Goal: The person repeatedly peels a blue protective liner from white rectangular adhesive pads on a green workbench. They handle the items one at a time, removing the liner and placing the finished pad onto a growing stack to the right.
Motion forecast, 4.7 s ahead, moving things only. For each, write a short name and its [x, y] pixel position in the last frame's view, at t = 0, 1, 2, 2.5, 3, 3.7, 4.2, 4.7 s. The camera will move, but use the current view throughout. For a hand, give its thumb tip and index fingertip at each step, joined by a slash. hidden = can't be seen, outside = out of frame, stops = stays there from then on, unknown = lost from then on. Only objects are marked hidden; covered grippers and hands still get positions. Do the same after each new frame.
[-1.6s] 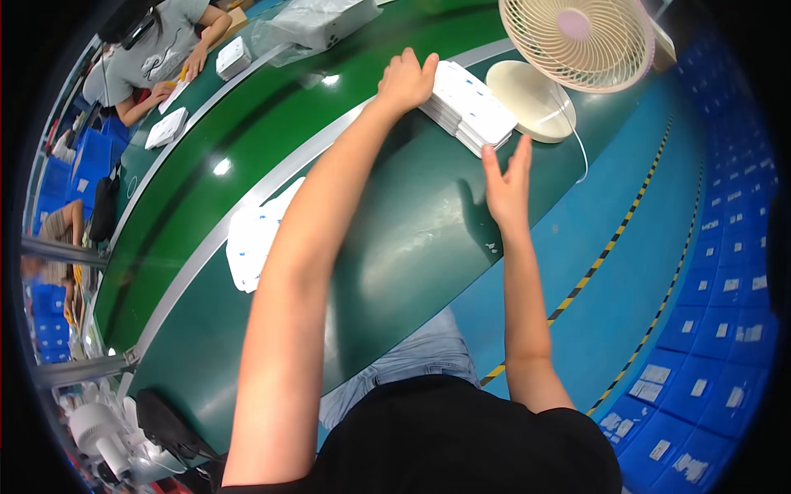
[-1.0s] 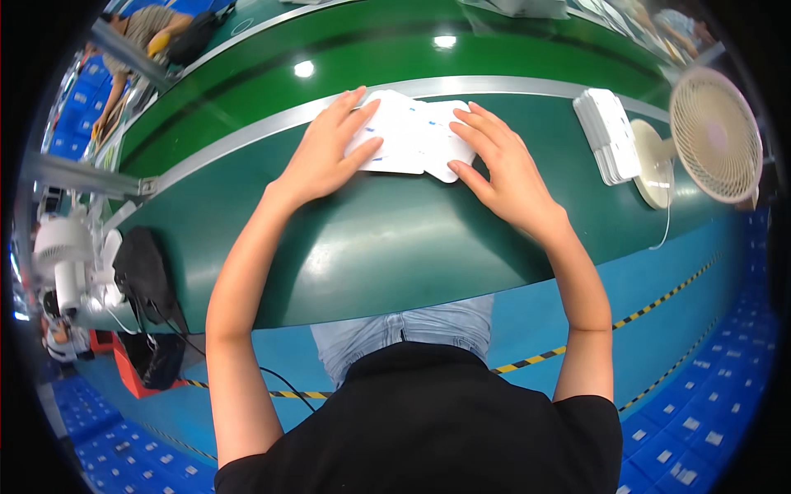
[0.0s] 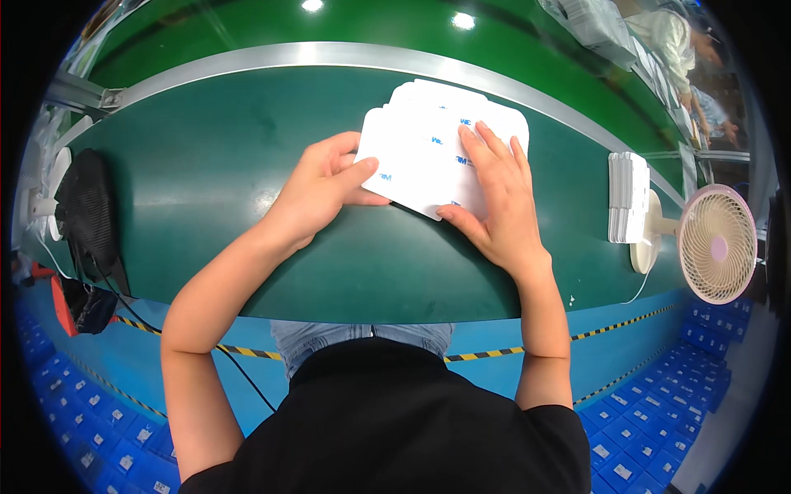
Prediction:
white adhesive pads with blue logos: [433, 163] [438, 177] [454, 220] [433, 249] [422, 250] [402, 269] [402, 266] [409, 260]
left hand: [378, 157]/[390, 150] [368, 190]/[377, 167] [384, 226]/[400, 214] [386, 236]/[387, 229] [387, 213]/[382, 207] [367, 233]/[379, 223] [375, 267]/[388, 233] [409, 288]/[405, 233]
right hand: [435, 211]/[464, 132] [483, 196]/[498, 147] [497, 219]/[517, 196] [463, 230]/[461, 210] [426, 218]/[429, 211] [423, 249]/[421, 240] [427, 261]/[418, 237] [421, 261]/[418, 232]

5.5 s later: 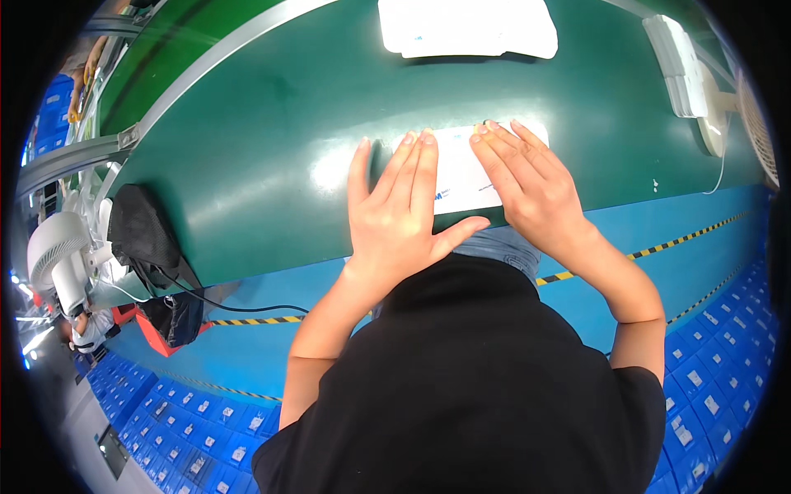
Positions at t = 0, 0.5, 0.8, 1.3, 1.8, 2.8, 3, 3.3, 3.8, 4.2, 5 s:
white adhesive pads with blue logos: [460, 170] [460, 169] [468, 177] [475, 186] [473, 180] [459, 160] [455, 161] [452, 158] [449, 153] [438, 144] [434, 161]
left hand: [482, 215]/[433, 140] [478, 219]/[433, 139] [468, 231]/[439, 159] [449, 233]/[448, 224] [435, 221]/[442, 215] [422, 208]/[428, 196] [423, 213]/[430, 203] [422, 214]/[427, 208] [430, 207]/[429, 201] [434, 195]/[435, 189] [437, 244]/[437, 198]
right hand: [499, 169]/[482, 139] [493, 165]/[478, 137] [487, 213]/[479, 191] [499, 228]/[490, 219] [500, 218]/[491, 208] [493, 206]/[485, 193] [491, 205]/[482, 194] [491, 199]/[480, 192] [486, 190]/[482, 188] [479, 185]/[476, 163] [474, 185]/[484, 152]

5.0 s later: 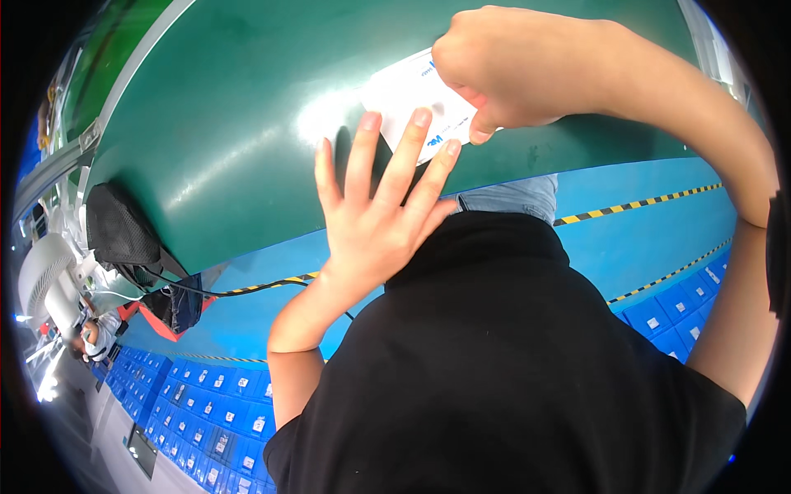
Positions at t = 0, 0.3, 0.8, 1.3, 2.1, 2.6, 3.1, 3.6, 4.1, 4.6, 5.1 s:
white adhesive pads with blue logos: [442, 99] [451, 90] [453, 90] [449, 95] [455, 93] [477, 104] outside outside hidden hidden hidden
left hand: [450, 196]/[450, 143] [452, 193]/[449, 142] [453, 190]/[445, 140] [441, 199]/[422, 150] [422, 198]/[409, 157] [372, 153]/[317, 90] [342, 12]/outside [386, 61]/[407, 55] [405, 75]/[420, 70] [414, 81]/[423, 72] [411, 80]/[423, 72]
right hand: [494, 127]/[505, 89] [511, 121]/[521, 88] [520, 113]/[531, 79] [530, 111]/[533, 78] [511, 105]/[516, 72] [460, 41]/[470, 33] outside [704, 51]/[707, 44] unknown

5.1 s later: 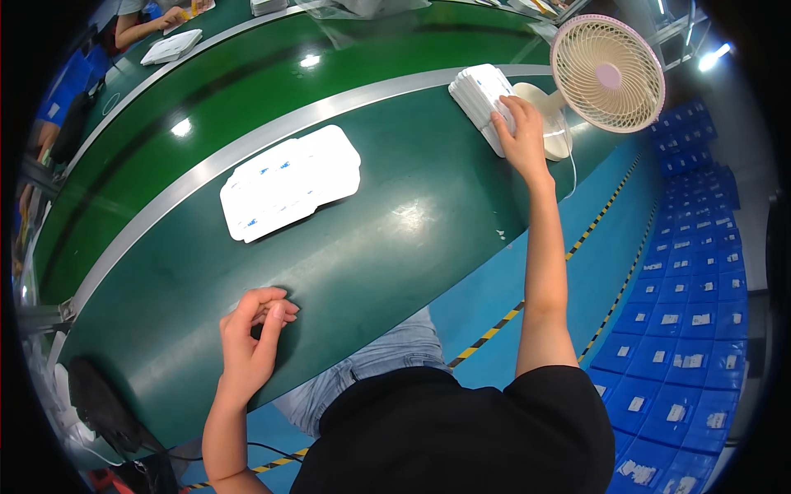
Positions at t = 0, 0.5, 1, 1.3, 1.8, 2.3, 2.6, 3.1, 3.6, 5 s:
white adhesive pads with blue logos: [288, 188] [288, 188] [281, 204] [280, 212] [280, 230] [282, 231] [288, 226] [297, 253] [307, 259] [314, 291]
left hand: [276, 306]/[283, 296] [284, 306]/[286, 293] [243, 263]/[242, 239] [242, 242]/[245, 227] [247, 248]/[250, 237] [250, 253]/[250, 244] [246, 262]/[241, 251] [259, 282]/[237, 251] [270, 287]/[270, 273] [281, 289]/[277, 301]
right hand: [495, 115]/[501, 99] [477, 108]/[490, 87] [321, 234]/[298, 197] [316, 235]/[298, 174] [323, 249]/[300, 182] [325, 234]/[307, 166] [347, 191]/[362, 122] [364, 219]/[359, 196] [362, 228]/[341, 199] [309, 262]/[308, 253]

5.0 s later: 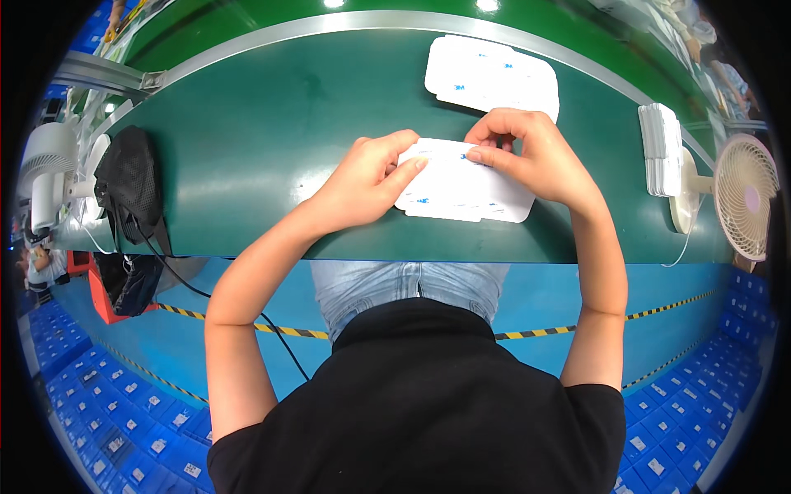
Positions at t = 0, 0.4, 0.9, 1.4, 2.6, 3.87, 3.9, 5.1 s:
white adhesive pads with blue logos: [465, 183] [465, 186] [462, 191] [457, 199] [447, 206] [446, 206] [445, 206] [454, 228]
left hand: [424, 163]/[410, 172] [424, 166]/[414, 174] [422, 155]/[417, 151] [424, 163]/[425, 158] [431, 211]/[433, 171] [430, 224]/[433, 178] [430, 224]/[432, 178] [408, 268]/[412, 250]
right hand: [472, 156]/[473, 148] [470, 157]/[473, 149] [462, 160]/[464, 153] [464, 171]/[466, 166] [453, 225]/[467, 185] [462, 211]/[460, 179] [460, 210]/[459, 178] [472, 267]/[468, 253]

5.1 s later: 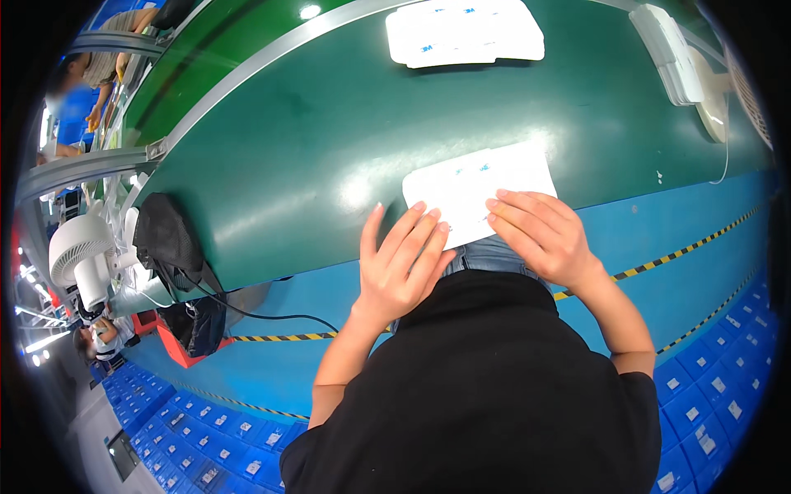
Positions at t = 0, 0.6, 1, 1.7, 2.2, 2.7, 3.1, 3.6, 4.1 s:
white adhesive pads with blue logos: [478, 194] [465, 182] [465, 159] [461, 153] [457, 174] [457, 176] [455, 159] [463, 161] [463, 162]
left hand: [444, 246]/[442, 227] [419, 198]/[430, 181] [422, 211]/[430, 184] [417, 192]/[403, 145] [399, 175]/[401, 143] [398, 176]/[401, 146] [382, 166]/[394, 142] [432, 215]/[434, 209] [433, 225]/[437, 217]
right hand: [508, 229]/[498, 216] [504, 190]/[492, 174] [495, 197]/[485, 177] [461, 112]/[466, 110] [462, 128]/[455, 123] [462, 129]/[455, 117] [483, 204]/[469, 195] [493, 203]/[481, 188] [493, 203]/[492, 198]

